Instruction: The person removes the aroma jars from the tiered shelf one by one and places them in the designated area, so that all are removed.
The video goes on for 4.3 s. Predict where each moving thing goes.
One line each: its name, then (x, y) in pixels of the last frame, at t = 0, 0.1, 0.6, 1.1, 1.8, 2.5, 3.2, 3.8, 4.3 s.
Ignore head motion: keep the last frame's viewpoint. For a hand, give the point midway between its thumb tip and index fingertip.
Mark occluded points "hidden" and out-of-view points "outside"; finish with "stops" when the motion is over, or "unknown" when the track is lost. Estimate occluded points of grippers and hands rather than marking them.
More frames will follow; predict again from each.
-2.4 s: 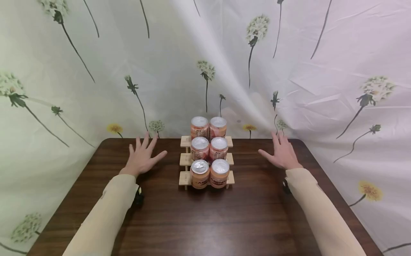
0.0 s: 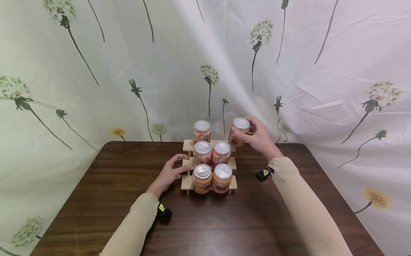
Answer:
orange can with silver lid: (240, 131) (244, 132) (254, 137) (250, 149) (245, 158) stops
right hand: (230, 126) (234, 126) (244, 132) (240, 145) (236, 154) (235, 154) (231, 138) (213, 127) (200, 127)

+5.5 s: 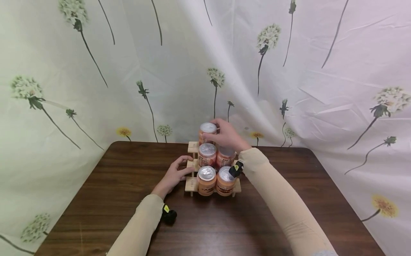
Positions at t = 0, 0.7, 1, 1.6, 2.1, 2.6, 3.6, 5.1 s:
orange can with silver lid: (208, 133) (223, 129) (236, 128) (258, 134) (268, 141) (270, 148) (268, 162) (267, 167)
right hand: (198, 130) (214, 123) (228, 121) (249, 127) (260, 134) (262, 142) (260, 157) (241, 146)

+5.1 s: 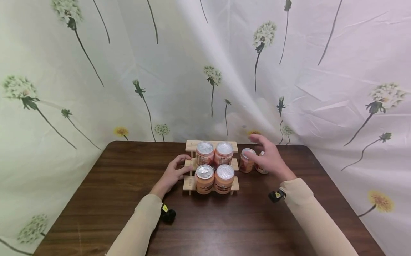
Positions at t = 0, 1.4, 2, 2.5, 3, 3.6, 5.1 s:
orange can with silver lid: (223, 154) (225, 153) (240, 145) (251, 143) (258, 155) (255, 169) (251, 176)
right hand: (238, 144) (214, 149) (230, 138) (242, 137) (248, 149) (245, 163) (240, 170)

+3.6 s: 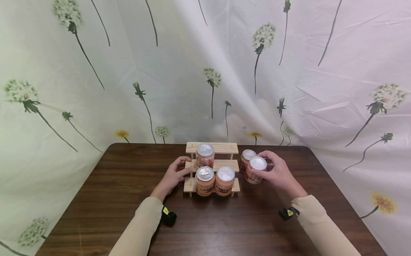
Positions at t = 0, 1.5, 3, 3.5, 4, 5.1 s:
orange can with silver lid: (256, 170) (251, 177) stops
orange can with silver lid: (205, 154) (205, 154) (205, 154) (205, 155) (205, 154) (220, 148)
right hand: (246, 164) (240, 171) (202, 150) (195, 151) (194, 152) (211, 142)

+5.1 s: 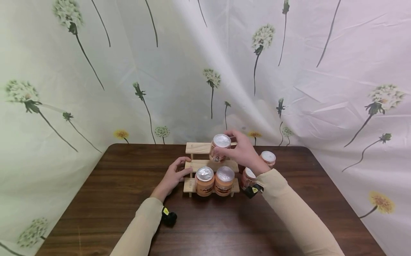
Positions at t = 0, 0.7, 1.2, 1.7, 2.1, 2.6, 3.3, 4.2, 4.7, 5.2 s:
orange can with silver lid: (220, 148) (240, 146) (255, 149) (271, 153) (276, 159) (273, 169) (270, 177) stops
right hand: (210, 142) (231, 140) (247, 143) (262, 148) (267, 154) (265, 164) (261, 172) (262, 172) (263, 165) (253, 163)

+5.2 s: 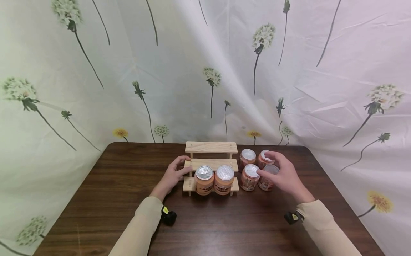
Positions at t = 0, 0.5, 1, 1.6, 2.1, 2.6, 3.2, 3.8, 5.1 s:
orange can with silver lid: (224, 181) (224, 181) (224, 181) (224, 181) (227, 183) (236, 183) (249, 185) (254, 191) (254, 196)
right hand: (253, 162) (234, 166) (218, 173) (213, 176) (217, 178) (226, 179) (240, 180) (244, 186) (245, 190)

